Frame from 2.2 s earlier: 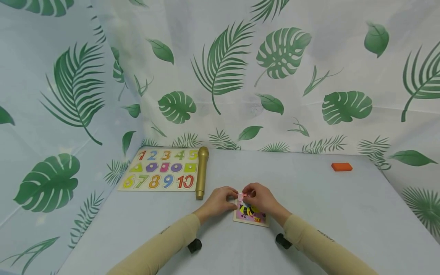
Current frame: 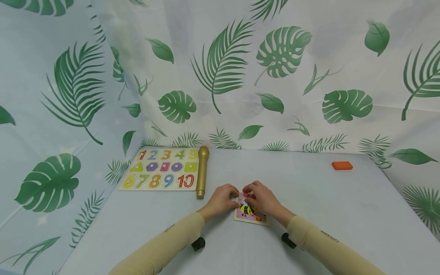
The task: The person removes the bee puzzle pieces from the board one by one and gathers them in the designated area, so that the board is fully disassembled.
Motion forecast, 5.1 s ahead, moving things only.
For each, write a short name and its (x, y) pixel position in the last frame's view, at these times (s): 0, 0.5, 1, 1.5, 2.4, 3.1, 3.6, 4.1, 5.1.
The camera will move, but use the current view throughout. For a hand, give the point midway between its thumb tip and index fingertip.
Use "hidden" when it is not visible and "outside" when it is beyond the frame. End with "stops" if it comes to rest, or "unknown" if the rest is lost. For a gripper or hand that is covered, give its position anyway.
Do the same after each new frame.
pink puzzle piece with red flower: (243, 196) (244, 196) (244, 196) (249, 191) (283, 173) stops
right hand: (252, 195) (252, 195) (252, 195) (259, 190) (291, 173) (290, 174) (290, 174) (279, 175) (257, 198)

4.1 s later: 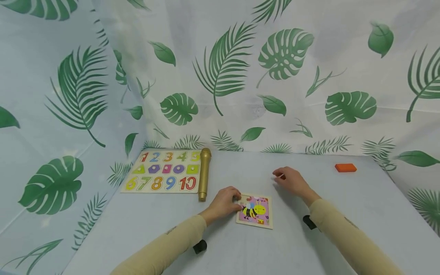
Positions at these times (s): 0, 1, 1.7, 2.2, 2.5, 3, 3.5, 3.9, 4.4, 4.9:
right hand: (281, 178) (259, 201) stops

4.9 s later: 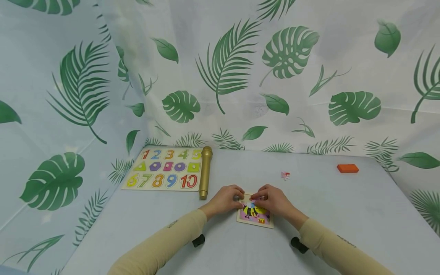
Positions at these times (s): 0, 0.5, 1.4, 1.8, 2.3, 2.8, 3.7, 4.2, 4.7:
pink puzzle piece with wing tip: (256, 199) (256, 198) (300, 177) stops
right hand: (260, 201) (261, 199) (305, 176) (306, 178) (306, 179) (305, 178) (305, 178) (303, 178) (277, 197)

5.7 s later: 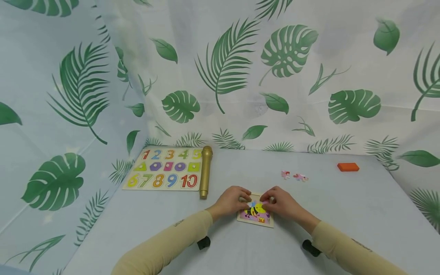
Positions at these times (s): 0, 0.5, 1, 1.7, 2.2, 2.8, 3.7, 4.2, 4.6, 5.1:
pink puzzle piece with yellow patch: (265, 200) (265, 201) (265, 201) (265, 201) (265, 200) (266, 200) (270, 195) (304, 179) (314, 182) (316, 181)
right hand: (269, 204) (268, 203) (268, 204) (269, 203) (270, 203) (270, 202) (278, 195) (310, 179) (320, 182) (320, 182)

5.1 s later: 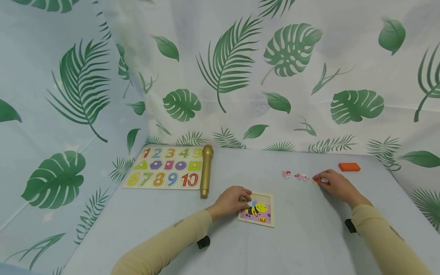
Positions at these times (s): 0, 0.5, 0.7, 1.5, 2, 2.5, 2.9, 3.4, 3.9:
right hand: (321, 182) (323, 182) (322, 182) (315, 178) (270, 198) (257, 205) stops

